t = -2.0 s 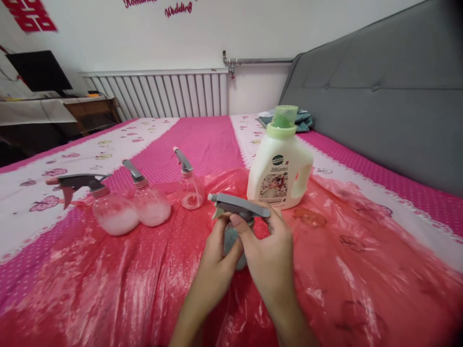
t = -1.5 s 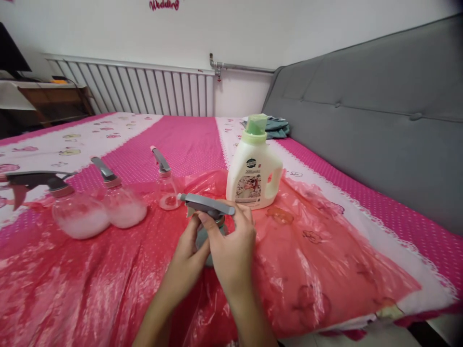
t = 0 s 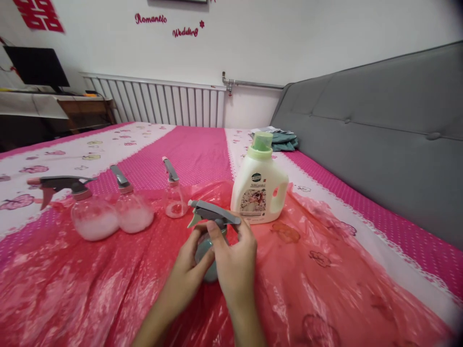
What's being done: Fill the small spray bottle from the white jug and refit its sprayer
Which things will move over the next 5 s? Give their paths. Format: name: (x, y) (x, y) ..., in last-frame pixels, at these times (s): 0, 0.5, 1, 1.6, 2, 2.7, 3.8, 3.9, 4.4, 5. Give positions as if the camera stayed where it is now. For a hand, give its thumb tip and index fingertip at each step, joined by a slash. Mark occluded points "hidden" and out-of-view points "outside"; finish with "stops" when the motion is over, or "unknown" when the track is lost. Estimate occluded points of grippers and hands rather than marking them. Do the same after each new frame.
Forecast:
grey and green trigger sprayer head: (214, 214) (216, 217) (220, 217) (220, 217) (221, 218) (226, 216) (235, 214) (232, 217) (234, 212) (228, 214)
left hand: (220, 245)/(216, 226) (220, 244)/(219, 226) (220, 245)/(218, 226) (219, 247)/(218, 227) (220, 246)/(219, 228) (220, 247)/(220, 229) (223, 250)/(224, 231) (222, 248)/(223, 230) (220, 249)/(220, 231) (222, 251)/(218, 234)
right hand: (209, 217)/(216, 215) (210, 220)/(215, 219) (213, 221)/(218, 218) (213, 223)/(217, 220) (214, 223)/(219, 220) (217, 225)/(225, 218) (231, 219)/(231, 216) (225, 222)/(228, 219) (221, 225)/(227, 220) (215, 228)/(225, 220)

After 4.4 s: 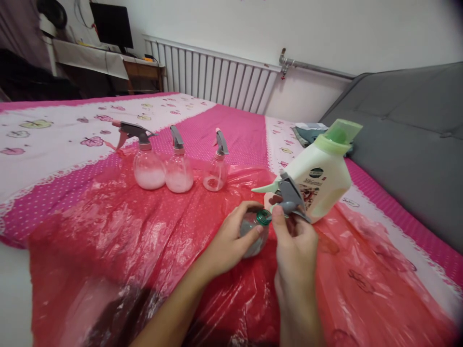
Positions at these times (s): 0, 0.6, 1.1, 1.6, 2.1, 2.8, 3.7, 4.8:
grey and green trigger sprayer head: (289, 195) (280, 196) (283, 194) (287, 192) (285, 193) (284, 193) (279, 195) (283, 194)

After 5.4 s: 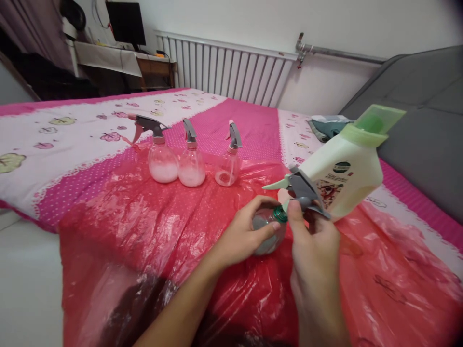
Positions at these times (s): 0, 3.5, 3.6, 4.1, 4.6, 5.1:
grey and green trigger sprayer head: (305, 191) (293, 188) (285, 185) (286, 188) (305, 186) (308, 188)
right hand: (291, 198)/(287, 199) (346, 215)/(358, 195) (342, 215)/(351, 203) (281, 210)/(282, 198) (299, 206)/(297, 191) (300, 207)/(304, 193)

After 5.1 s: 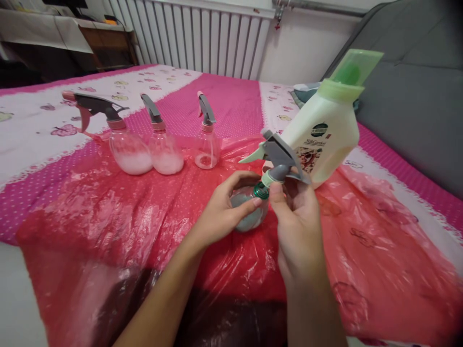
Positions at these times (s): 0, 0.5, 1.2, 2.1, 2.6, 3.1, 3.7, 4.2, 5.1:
grey and green trigger sprayer head: (281, 158) (283, 155) (283, 157) (283, 155) (281, 156) (278, 156) (273, 159) (273, 159) (280, 169)
right hand: (273, 179)/(278, 164) (271, 179)/(282, 164) (268, 181)/(282, 164) (269, 182)/(282, 165) (267, 182)/(279, 170) (266, 182)/(276, 168) (262, 184)/(272, 169) (262, 183)/(273, 170) (257, 187)/(273, 175)

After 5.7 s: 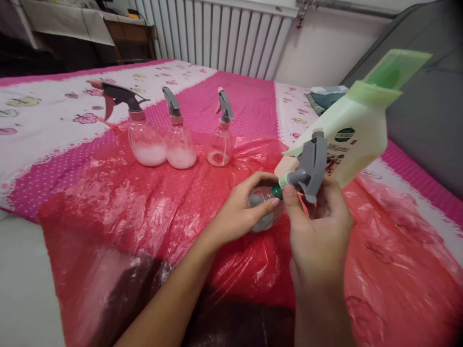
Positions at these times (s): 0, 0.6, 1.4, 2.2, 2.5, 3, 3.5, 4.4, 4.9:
grey and green trigger sprayer head: (310, 169) (308, 171) (299, 164) (286, 166) (282, 158) (279, 159) (273, 158) (267, 156) (264, 160)
small translucent green spray bottle: (265, 207) (265, 207) (265, 207) (262, 206) (262, 202) (259, 204) (261, 204) (250, 192) (252, 195)
left hand: (283, 203)/(283, 186) (283, 202)/(283, 185) (285, 202)/(284, 185) (286, 193)/(283, 177) (277, 188)/(275, 168) (275, 187)/(267, 161) (283, 181)/(271, 161) (260, 185)/(251, 166) unknown
right hand: (284, 184)/(295, 171) (284, 188)/(294, 172) (286, 185)/(289, 167) (282, 182)/(284, 166) (281, 178)/(281, 159) (276, 181)/(281, 159) (276, 176)/(276, 159) (269, 173)/(268, 160) (266, 171)/(262, 162)

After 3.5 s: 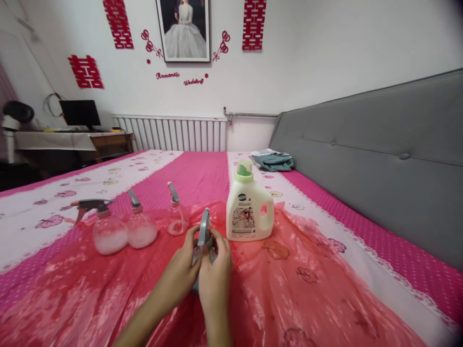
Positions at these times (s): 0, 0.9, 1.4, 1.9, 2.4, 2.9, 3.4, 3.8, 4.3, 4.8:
grey and green trigger sprayer head: (204, 229) (202, 228) (200, 231) (202, 232) (207, 233) (209, 232) (212, 232) (222, 228) (222, 229) (221, 232)
small translucent green spray bottle: (199, 267) (200, 258) (201, 260) (202, 262) (203, 263) (205, 261) (208, 268) stops
right hand: (207, 242)/(208, 229) (203, 241)/(205, 230) (199, 241)/(202, 233) (202, 242)/(205, 235) (203, 245)/(208, 237) (201, 243)/(211, 236) (204, 244)/(214, 235) (210, 242)/(221, 229) (211, 243)/(222, 231) (207, 243)/(220, 232)

